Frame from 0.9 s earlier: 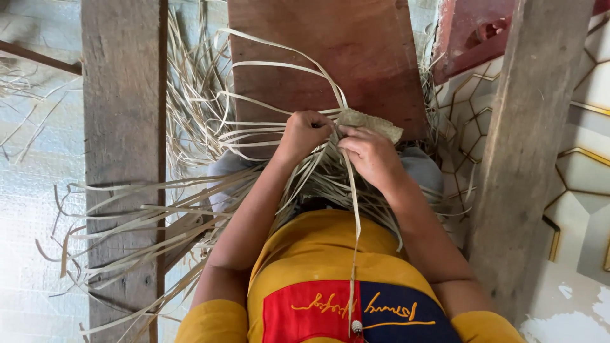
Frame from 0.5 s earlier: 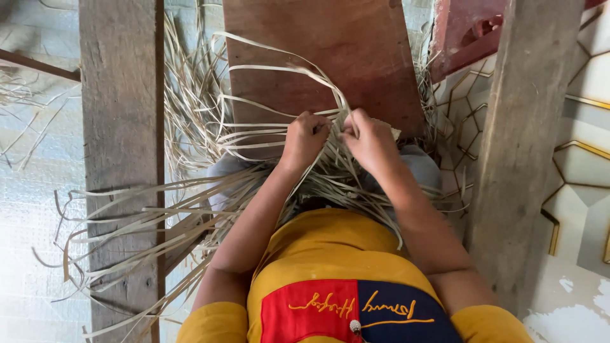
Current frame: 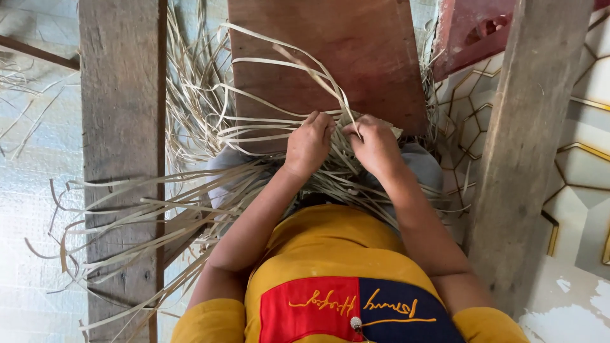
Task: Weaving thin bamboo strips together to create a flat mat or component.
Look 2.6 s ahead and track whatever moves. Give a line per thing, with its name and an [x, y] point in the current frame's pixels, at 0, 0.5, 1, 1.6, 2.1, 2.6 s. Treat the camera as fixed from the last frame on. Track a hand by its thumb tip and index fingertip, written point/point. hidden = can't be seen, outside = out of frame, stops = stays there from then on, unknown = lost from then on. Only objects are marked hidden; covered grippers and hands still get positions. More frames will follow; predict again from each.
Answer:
left hand: [331, 126]/[331, 126] [330, 125]/[332, 124] [328, 125]/[324, 128] [328, 126]/[327, 134] [333, 128]/[331, 132] [323, 112]/[321, 119]
right hand: [349, 134]/[345, 131] [342, 138]/[345, 136] [344, 111]/[337, 110] [327, 111]/[321, 118] [324, 114]/[323, 119] [329, 111]/[328, 111]

